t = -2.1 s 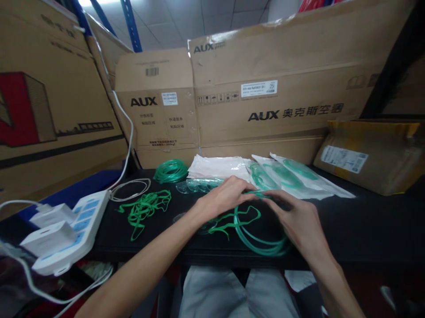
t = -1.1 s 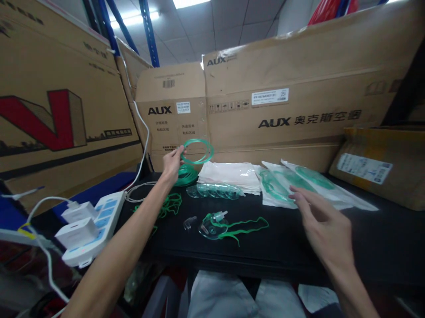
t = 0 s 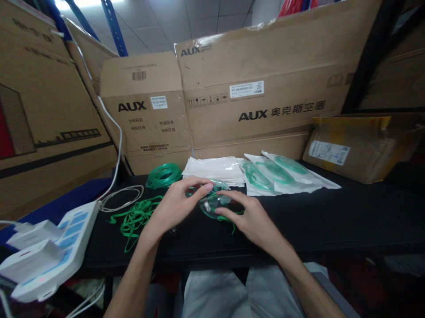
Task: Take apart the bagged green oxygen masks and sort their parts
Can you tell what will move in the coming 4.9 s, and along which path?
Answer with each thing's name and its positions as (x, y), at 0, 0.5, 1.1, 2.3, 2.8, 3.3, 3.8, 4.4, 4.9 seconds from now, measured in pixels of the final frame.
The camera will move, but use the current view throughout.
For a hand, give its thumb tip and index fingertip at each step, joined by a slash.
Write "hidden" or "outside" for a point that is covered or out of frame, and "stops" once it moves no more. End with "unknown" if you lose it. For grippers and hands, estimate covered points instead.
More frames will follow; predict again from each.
clear green oxygen mask: (214, 202) (240, 194) (255, 197) (246, 210) (262, 203) (258, 203) (255, 204) (247, 212) (239, 214)
green elastic strap: (229, 221) (249, 214) (229, 211) (238, 214) (233, 207) (239, 223) (148, 171) hidden hidden
small metal nose clip: (207, 207) hidden hidden hidden hidden hidden hidden (241, 209) (229, 208)
left hand: (213, 186)/(216, 186) (242, 202)/(238, 204) (221, 213)/(214, 216) (237, 202)/(235, 200) (216, 199)/(217, 202) (251, 245)/(247, 229) (152, 169)/(150, 170) (176, 190)/(175, 192) (231, 208)/(233, 214)
right hand: (216, 211)/(213, 197) (242, 191)/(244, 187) (248, 196)/(249, 188) (243, 223)/(245, 204) (256, 209)/(257, 195) (254, 209)/(256, 195) (253, 210)/(254, 195) (246, 220)/(242, 203) (237, 223)/(236, 206)

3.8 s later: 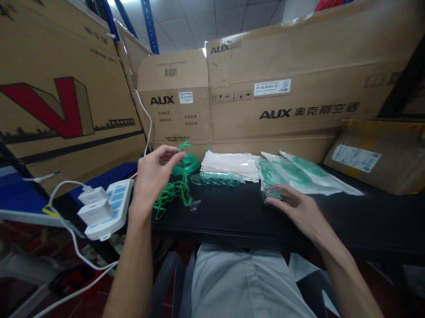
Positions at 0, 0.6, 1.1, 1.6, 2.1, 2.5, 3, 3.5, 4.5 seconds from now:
clear green oxygen mask: (271, 194) (262, 199) (254, 200) (244, 188) (248, 193) (250, 196) (254, 193) (257, 190) (262, 196)
small metal nose clip: hidden (257, 198) (245, 196) (237, 187) (242, 190) (245, 189) (250, 183) (254, 180) (255, 189)
left hand: (185, 154)/(182, 155) (201, 174)/(198, 176) (248, 194)/(249, 201) (239, 189)/(239, 192) (242, 190)/(243, 190) (245, 189)/(244, 190) (251, 189)/(249, 189) (253, 186)/(252, 186) (257, 197)/(260, 183)
right hand: (268, 199)/(270, 188) (261, 206)/(257, 192) (252, 208)/(252, 194) (242, 188)/(240, 182) (245, 192)/(243, 184) (247, 190)/(246, 187) (253, 186)/(251, 182) (256, 184)/(253, 175) (259, 184)/(253, 183)

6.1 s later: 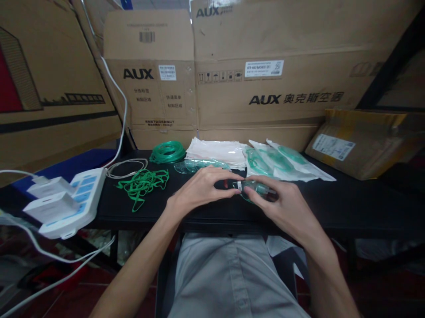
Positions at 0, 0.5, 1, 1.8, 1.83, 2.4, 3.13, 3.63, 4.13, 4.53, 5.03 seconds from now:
clear green oxygen mask: (253, 189) (254, 190) (252, 191) (247, 195) (247, 195) (247, 160) (228, 165) (228, 166) hidden hidden hidden
small metal nose clip: (239, 185) (241, 187) (229, 172) (182, 192) (182, 192) hidden hidden hidden hidden hidden hidden
white and clear plastic bag: (299, 160) (299, 160) (299, 160) (299, 160) (299, 160) (299, 160) (299, 160) (299, 160) (296, 142) (294, 122) (220, 131)
coiled green tubing: (292, 155) (292, 155) (292, 155) (292, 155) (292, 155) (292, 155) (292, 155) (292, 155) (275, 149) (256, 142) (220, 129)
left hand: (238, 194)/(245, 181) (243, 196)/(247, 182) (231, 185)/(237, 167) (184, 198)/(189, 189) (183, 198)/(189, 189) (204, 170)/(209, 167) (215, 163)/(217, 161) (216, 161)/(218, 159) (237, 159)/(240, 156) (263, 147)/(265, 148) (229, 138)/(229, 134)
right hand: (246, 189)/(245, 183) (248, 187)/(246, 187) (246, 188)/(245, 189) (242, 192)/(240, 193) (241, 192)/(239, 193) (239, 166)/(235, 155) (225, 169)/(222, 162) (230, 162)/(229, 149) unknown

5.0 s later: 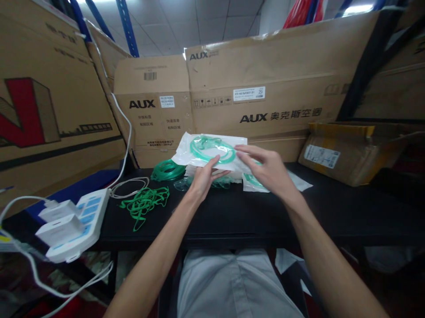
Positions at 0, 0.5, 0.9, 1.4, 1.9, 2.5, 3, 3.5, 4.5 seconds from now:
white and clear plastic bag: (211, 153) (219, 153) (218, 139) (230, 139) (224, 147) (213, 163) (220, 165) (219, 165) (215, 165)
coiled green tubing: (212, 151) (220, 151) (221, 137) (238, 141) (241, 163) (316, 151) (287, 162) (254, 191) (238, 213)
clear oxygen mask with green strap: (209, 143) (214, 139) (216, 123) (243, 129) (246, 153) (324, 146) (296, 149) (252, 172) (227, 196)
left hand: (222, 156)/(222, 153) (223, 161)/(222, 157) (219, 150)/(215, 148) (224, 145)/(222, 151) (200, 140)/(203, 149) (197, 157)/(194, 166) (212, 165)/(209, 162) unknown
right hand: (240, 158)/(234, 154) (259, 161)/(258, 161) (258, 166)/(256, 168) (250, 167)/(248, 169) (258, 169)/(259, 177) (325, 150)/(325, 158) (307, 164)/(303, 180) (264, 190)/(267, 204) (243, 201)/(241, 202)

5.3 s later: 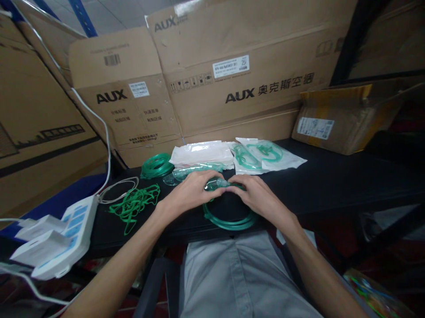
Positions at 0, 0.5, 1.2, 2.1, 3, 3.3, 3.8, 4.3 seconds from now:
coiled green tubing: (230, 210) (230, 217) (229, 218) (228, 221) (230, 218) (231, 221) (232, 218) (238, 209)
clear oxygen mask with green strap: (216, 185) (215, 185) (216, 187) (214, 187) (205, 187) hidden hidden hidden
left hand: (224, 190)/(226, 181) (221, 188)/(223, 183) (220, 191)/(221, 185) (217, 194)/(217, 187) (211, 191)/(211, 188) (228, 198)/(232, 185) (229, 193)/(217, 190) (234, 187)/(232, 185)
right hand: (228, 187)/(226, 187) (227, 187)/(227, 190) (224, 188)/(222, 189) (226, 188)/(220, 190) (221, 196)/(222, 186) (233, 193)/(230, 190) (248, 198)/(249, 197) (244, 186)/(241, 181)

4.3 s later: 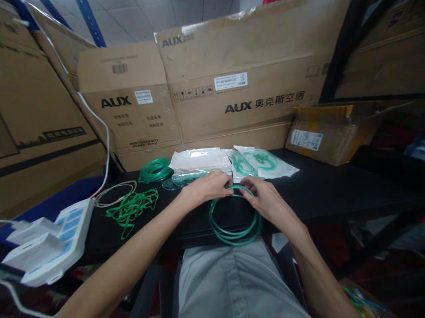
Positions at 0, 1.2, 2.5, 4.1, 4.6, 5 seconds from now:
coiled green tubing: (236, 216) (235, 169) (152, 165) (156, 165) (152, 167) (152, 167)
clear oxygen mask with green strap: hidden (191, 198) (191, 198) (191, 198) (194, 196) (209, 183)
left hand: (232, 194)/(230, 192) (240, 179)/(239, 185) (148, 163)/(144, 164) (165, 170)/(161, 169) (193, 205)/(194, 195) (203, 179)/(203, 176)
right hand: (241, 193)/(239, 188) (245, 168)/(248, 169) (248, 175)/(247, 170) (245, 179)/(240, 180) (196, 200)/(191, 192) (218, 187)/(220, 179)

